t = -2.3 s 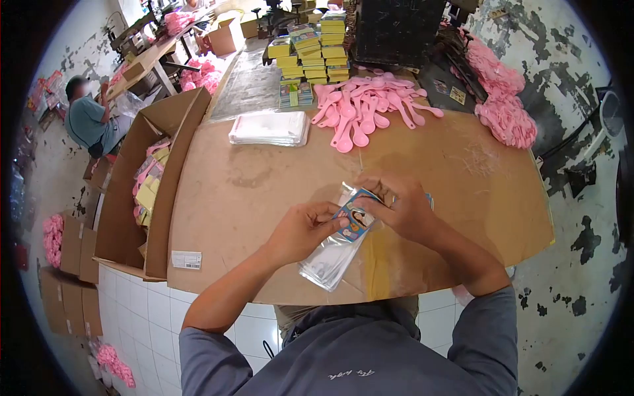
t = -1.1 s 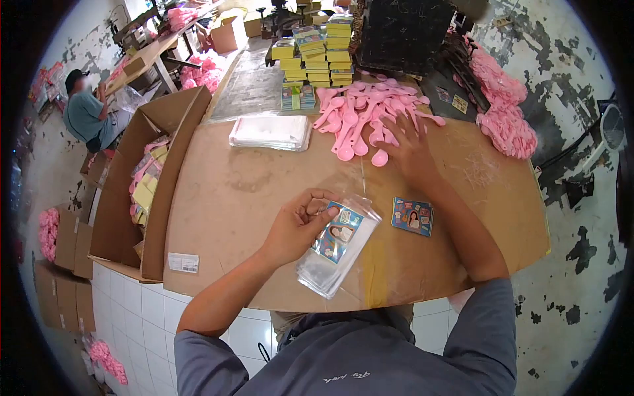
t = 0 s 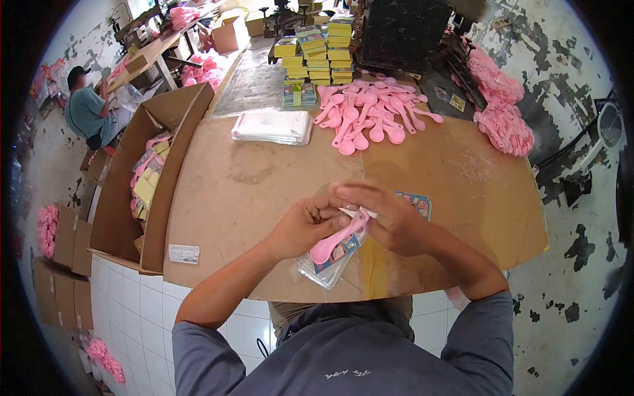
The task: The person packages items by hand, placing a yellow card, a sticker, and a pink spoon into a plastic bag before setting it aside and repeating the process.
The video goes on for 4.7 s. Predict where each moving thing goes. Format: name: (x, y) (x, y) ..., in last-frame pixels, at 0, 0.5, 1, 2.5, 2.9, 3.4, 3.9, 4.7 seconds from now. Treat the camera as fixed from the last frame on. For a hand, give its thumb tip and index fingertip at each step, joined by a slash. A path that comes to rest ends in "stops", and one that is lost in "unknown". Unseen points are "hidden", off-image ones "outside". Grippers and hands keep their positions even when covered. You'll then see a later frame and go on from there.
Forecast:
blue picture card with yellow back: (335, 248) (349, 237) (366, 224) (343, 226) (337, 222) (341, 225) (352, 217) (359, 218)
clear plastic bag: (335, 244) (362, 206) (361, 220) (347, 215) (338, 210) (342, 213) (352, 212) (359, 216)
pink plastic spoon: (337, 239) (365, 213) (352, 236) hidden hidden hidden hidden (359, 245)
left hand: (346, 222)/(357, 208) (338, 206)/(344, 184) (349, 216)/(353, 187) (350, 226)/(351, 187) (335, 201)/(341, 184) (339, 199)/(345, 196) (342, 203)/(348, 195) (328, 195)/(344, 192)
right hand: (361, 222)/(337, 193) (390, 198)/(386, 186) (375, 204)/(366, 193) (362, 188)/(364, 171) (496, 169)/(492, 167) (428, 183)/(425, 167) (368, 202)/(361, 196) (379, 203)/(372, 197)

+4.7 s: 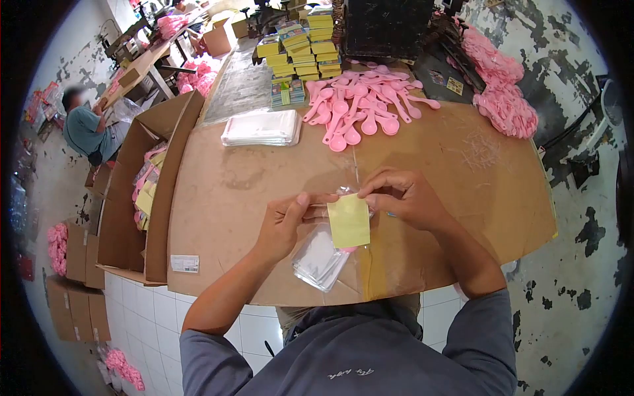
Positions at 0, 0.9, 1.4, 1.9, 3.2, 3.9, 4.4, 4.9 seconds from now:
blue picture card with yellow back: (349, 221) (342, 211) (114, 158) hidden hidden hidden hidden hidden
clear plastic bag: (349, 219) (342, 212) (114, 158) hidden hidden hidden hidden hidden
left hand: (313, 199)/(331, 194) (327, 222)/(328, 202) (107, 167)/(104, 162) (161, 181)/(148, 167) (175, 215)/(173, 206) (146, 171)/(147, 168) (317, 197)/(309, 178) (332, 209)/(319, 193)
right hand: (369, 203)/(362, 196) (364, 217)/(356, 182) (493, 177)/(498, 162) (482, 187)/(485, 172) (476, 187)/(480, 173) (478, 187)/(478, 178) (507, 152)/(502, 140) (494, 149)/(493, 140)

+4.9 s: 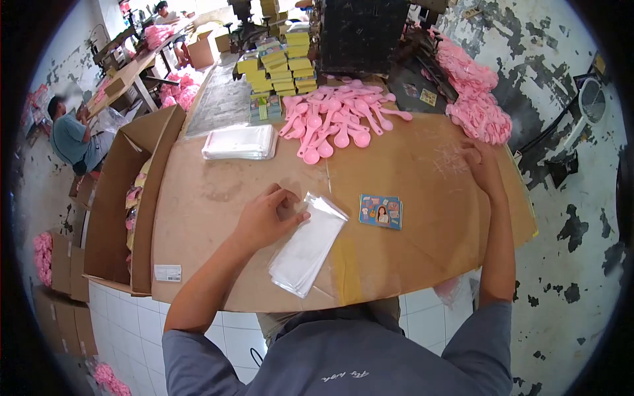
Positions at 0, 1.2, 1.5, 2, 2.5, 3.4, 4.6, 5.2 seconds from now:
blue picture card with yellow back: hidden (342, 181) (336, 192) (357, 190) (330, 213) (310, 217) (302, 230) (308, 239)
clear plastic bag: (308, 244) (298, 236) (301, 237) (302, 232) (302, 236) (306, 227) (300, 232) (305, 240)
left hand: (305, 218)/(293, 204) (300, 206)/(296, 182) (306, 208)/(300, 185) (306, 209)/(302, 188) (309, 219)/(307, 192) (310, 213)/(306, 185) (310, 212)/(311, 190) (313, 216)/(319, 203)
right hand: (464, 155)/(463, 147) (359, 173)/(353, 168) (358, 180)/(351, 173) (375, 174)/(371, 168) (344, 200)/(336, 193) (329, 216)/(325, 203) (338, 191)/(330, 154) (332, 189)/(335, 152)

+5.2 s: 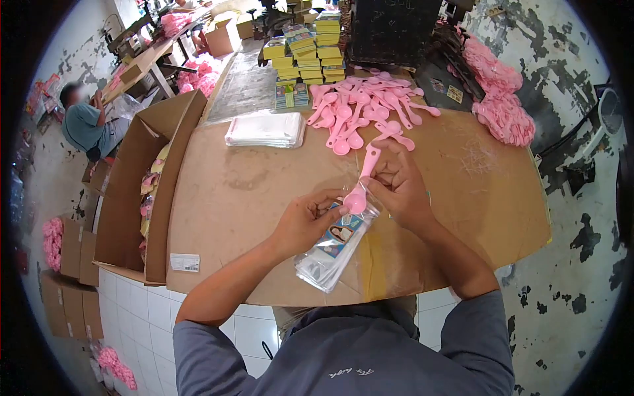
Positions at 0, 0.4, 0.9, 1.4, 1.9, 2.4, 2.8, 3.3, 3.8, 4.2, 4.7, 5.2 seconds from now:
blue picture card with yellow back: (339, 233) (331, 242) (337, 242) (343, 241) (340, 251) (343, 234) (346, 230) (352, 220) (356, 224) (356, 222) (347, 209) (138, 202)
clear plastic bag: (336, 234) (336, 229) (351, 203) (345, 221) (342, 235) (343, 218) (347, 214) (352, 210) (356, 220) (356, 218) (347, 205) (138, 202)
pink plastic spoon: (362, 182) (338, 224) (351, 226) (343, 217) (342, 213) (342, 210) (346, 206) (340, 196) (342, 196) (344, 196) (332, 180) hidden
left hand: (345, 210)/(351, 196) (342, 206)/(350, 197) (340, 208)/(345, 180) (338, 212)/(342, 181) (340, 221)/(339, 186) (334, 201)/(340, 175) (338, 199)/(341, 180) (333, 196)/(341, 189) (331, 197)/(339, 191) (335, 200)/(342, 190) (332, 208)/(336, 194) (306, 180)/(301, 171)
right hand: (367, 182)/(372, 144) (372, 186)/(359, 188) (363, 203)/(360, 195) (363, 184)/(365, 170) (357, 186)/(358, 173) (497, 153)/(493, 141) (409, 191)/(403, 167) (371, 194)/(363, 186) (377, 194)/(369, 190) (374, 200)/(366, 184) (378, 204)/(367, 180) (412, 195)/(411, 177)

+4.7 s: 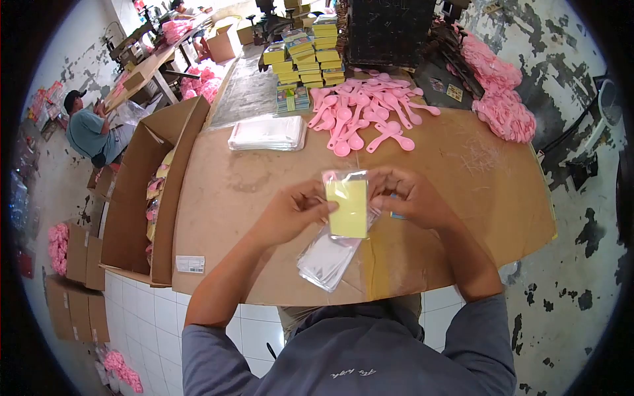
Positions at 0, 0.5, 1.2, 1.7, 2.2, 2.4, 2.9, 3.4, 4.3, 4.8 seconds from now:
blue picture card with yellow back: (347, 208) (145, 204) hidden hidden hidden hidden hidden hidden hidden hidden
clear plastic bag: (347, 204) (145, 204) hidden hidden hidden hidden hidden hidden hidden hidden
blue picture card with yellow back: hidden (400, 187) (366, 228) (378, 184) (360, 208) (339, 218) (333, 220) (336, 221) (332, 240) (330, 240)
clear plastic bag: hidden (338, 239) (328, 231) (333, 227) (340, 226) (336, 224) (332, 222) (334, 224) (331, 238) (341, 203)
pink plastic spoon: (397, 139) (397, 139) (397, 139) (397, 139) (397, 139) (397, 139) (397, 141) (370, 173) (332, 238) (344, 204)
left hand: (332, 208)/(336, 194) (307, 181)/(302, 172) (329, 205)/(327, 198) (335, 200)/(331, 178) (347, 216)/(345, 185) (341, 208)/(339, 182) (336, 204)/(338, 187) (340, 207)/(344, 187) (341, 213)/(349, 195) (338, 219)/(341, 190)
right hand: (377, 203)/(366, 179) (413, 194)/(411, 176) (375, 225)/(369, 218) (390, 184)/(385, 166) (370, 198)/(366, 182) (365, 212)/(358, 201) (401, 147)/(400, 138) (371, 170)/(374, 131) (354, 214)/(342, 207) (351, 195)/(351, 181)

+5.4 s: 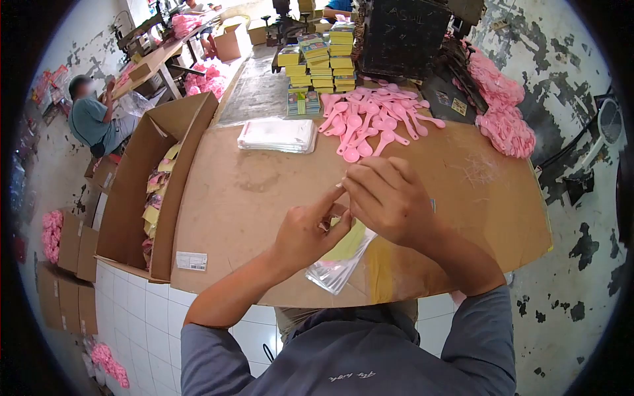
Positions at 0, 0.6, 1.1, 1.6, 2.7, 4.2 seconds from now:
blue picture card with yellow back: (344, 240) (344, 222) (349, 222) (358, 217) (356, 207) hidden
clear plastic bag: (343, 232) (344, 208) (349, 208) (356, 206) (356, 210) hidden
pink plastic spoon: (331, 262) hidden hidden (356, 240) (355, 229) hidden
blue picture card with yellow back: (418, 210) (418, 210) (418, 210) (418, 210) (418, 210) (418, 195)
clear plastic bag: hidden hidden hidden hidden (341, 256) (347, 237)
left hand: (348, 219)/(342, 187) (343, 201)/(339, 176) (343, 197)/(340, 182) (342, 203)/(345, 192) (337, 196)/(336, 182) (339, 211)/(338, 207)
right hand: (358, 200)/(357, 185) (490, 167)/(488, 153) (397, 208)/(393, 185) (372, 198)/(365, 189) (369, 217)/(363, 193) (424, 189)/(425, 185)

